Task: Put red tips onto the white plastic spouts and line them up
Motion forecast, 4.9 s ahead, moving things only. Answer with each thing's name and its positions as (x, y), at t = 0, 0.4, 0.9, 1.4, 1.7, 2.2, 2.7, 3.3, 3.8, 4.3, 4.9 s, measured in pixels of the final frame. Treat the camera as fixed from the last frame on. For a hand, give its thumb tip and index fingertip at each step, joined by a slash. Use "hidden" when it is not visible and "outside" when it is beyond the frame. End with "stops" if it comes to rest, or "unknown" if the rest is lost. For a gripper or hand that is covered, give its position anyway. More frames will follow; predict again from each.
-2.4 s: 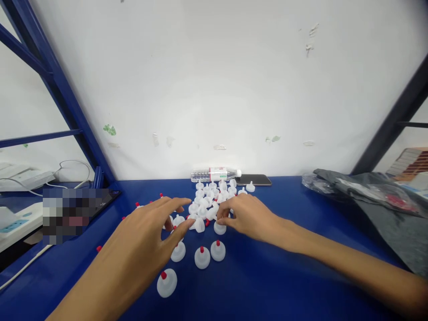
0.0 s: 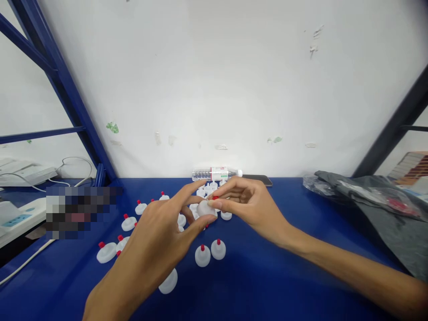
white plastic spout: (206, 210) (226, 227) (224, 236) stops
small red tip: (215, 198) (220, 213) (225, 228) stops
white plastic spout: hidden hidden (226, 213) (223, 206) (195, 212) (173, 201) (184, 208) (200, 210) (203, 203) (222, 207) (237, 230)
small red tip: hidden hidden hidden hidden hidden hidden hidden (205, 198) (214, 197) (222, 196) (230, 209)
left hand: (215, 211)/(209, 182) (191, 198)/(186, 184) (192, 200)/(189, 191) (204, 212)/(202, 195) (202, 213)/(201, 204) (188, 203)/(180, 194) (195, 210)/(191, 196) (212, 214)/(209, 192) (214, 208)/(210, 187) (207, 204)/(196, 176) (194, 200)/(191, 182)
right hand: (211, 204)/(214, 198) (223, 223)/(225, 225) (220, 222)/(221, 215) (223, 201)/(222, 206) (208, 204)/(202, 206) (215, 220)/(207, 225) (209, 210)/(208, 210) (206, 204)/(203, 203) (212, 196)/(209, 193) (223, 203)/(221, 204) (230, 220)/(230, 215)

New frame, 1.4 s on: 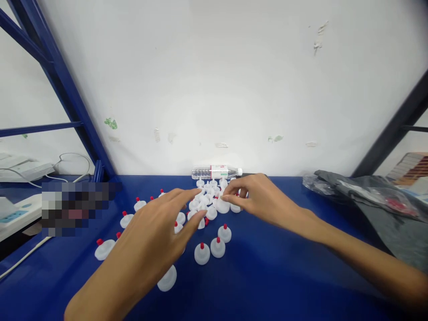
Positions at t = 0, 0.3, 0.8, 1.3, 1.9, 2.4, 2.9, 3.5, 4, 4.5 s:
white plastic spout: (223, 205) (195, 211) (172, 199) (183, 207) (199, 208) (203, 202) (222, 205) (237, 229) stops
small red tip: hidden hidden hidden hidden (205, 197) (214, 196) (222, 195) (230, 208) (238, 221) (238, 221)
white plastic spout: hidden hidden hidden hidden hidden hidden hidden hidden (221, 211) (184, 204)
left hand: (204, 210)/(201, 193) (202, 212)/(201, 203) (188, 201)/(179, 193) (195, 209)/(190, 195) (212, 212)/(209, 190) (215, 207)/(210, 186) (207, 203)/(196, 174) (194, 199)/(191, 180) (200, 205)/(198, 189) (197, 208)/(191, 198)
right hand: (222, 199)/(222, 204) (208, 203)/(202, 205) (214, 219)/(206, 224) (209, 209)/(207, 209) (206, 203)/(203, 201) (212, 194)/(210, 192) (223, 202)/(221, 203) (229, 219)/(229, 214) (217, 204)/(219, 207) (210, 207)/(205, 212)

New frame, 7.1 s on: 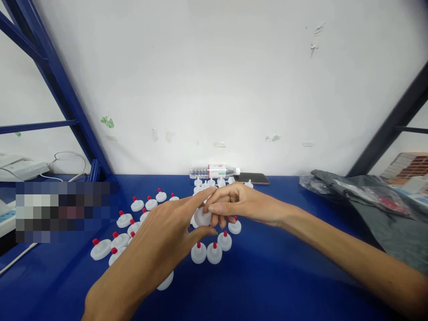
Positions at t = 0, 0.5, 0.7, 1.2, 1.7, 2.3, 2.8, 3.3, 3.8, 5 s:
white plastic spout: (203, 217) (217, 225) (216, 230) stops
white plastic spout: hidden (176, 219) (176, 219) (176, 219) (177, 215) (168, 195) (174, 187) (224, 218) (250, 290) (251, 285)
small red tip: hidden hidden hidden hidden hidden hidden (307, 243) (313, 249) (319, 254) (263, 273)
left hand: (211, 227)/(218, 195) (167, 203)/(172, 199) (171, 211)/(178, 210) (170, 213)/(174, 220) (173, 207)/(173, 216) (177, 183)/(177, 187) (180, 187)/(183, 176) (241, 241)/(238, 216) (247, 298)/(258, 279) (244, 295)/(248, 259)
right hand: (210, 213)/(204, 218) (210, 220)/(213, 232) (210, 224)/(213, 234) (220, 187)/(226, 199) (248, 201)/(246, 203) (245, 197)/(246, 202) (266, 195)/(271, 196) (320, 248)/(316, 254) (328, 252)/(321, 260) (265, 271)/(262, 276)

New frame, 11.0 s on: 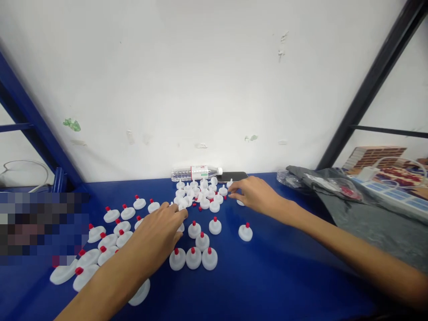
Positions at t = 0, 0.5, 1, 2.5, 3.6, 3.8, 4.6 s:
white plastic spout: (179, 225) (163, 201) (180, 213) (234, 224) stops
small red tip: hidden (220, 190) (189, 205) hidden hidden hidden hidden
white plastic spout: hidden hidden hidden (188, 212) (140, 191) (142, 193) (165, 209)
left hand: (173, 227)/(185, 223) (171, 201)/(164, 195) (189, 215)/(188, 201) (180, 206)/(183, 212) (153, 194)/(145, 183) (155, 197)/(149, 185) (171, 211)/(173, 193)
right hand: (232, 195)/(230, 194) (225, 190)/(222, 194) (188, 206)/(186, 209) (199, 218)/(193, 201) (184, 219)/(185, 223) (189, 213)/(190, 220) (165, 201)/(158, 204)

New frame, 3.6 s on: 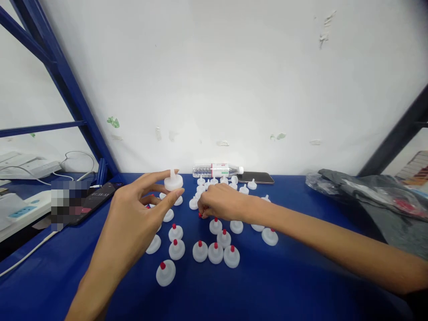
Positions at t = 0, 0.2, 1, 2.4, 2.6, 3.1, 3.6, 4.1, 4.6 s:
white plastic spout: (173, 182) (174, 184) (194, 201) (274, 225) stops
small red tip: hidden hidden (192, 189) (276, 217) (276, 217) (276, 217) (276, 217) (276, 217) hidden
white plastic spout: (266, 200) (266, 200) (266, 200) (259, 193) (221, 197) (155, 186) (174, 197) (187, 199) (200, 197)
small red tip: (200, 216) (200, 216) (200, 216) (200, 216) (200, 216) (200, 216) (206, 199) (216, 174) (209, 185)
left hand: (182, 186)/(174, 175) (184, 189)/(177, 178) (197, 204)/(198, 187) (199, 196)/(199, 191) (213, 207)/(210, 186) (161, 193)/(153, 185) (178, 202)/(170, 196) (193, 203)/(193, 190) (210, 202)/(207, 183)
right hand: (205, 213)/(206, 217) (210, 209)/(211, 215) (193, 194)/(187, 195) (257, 189)/(259, 193) (229, 191)/(227, 193) (202, 209)/(201, 209) (204, 217)/(202, 222) (212, 183)/(211, 180) (206, 196)/(205, 188)

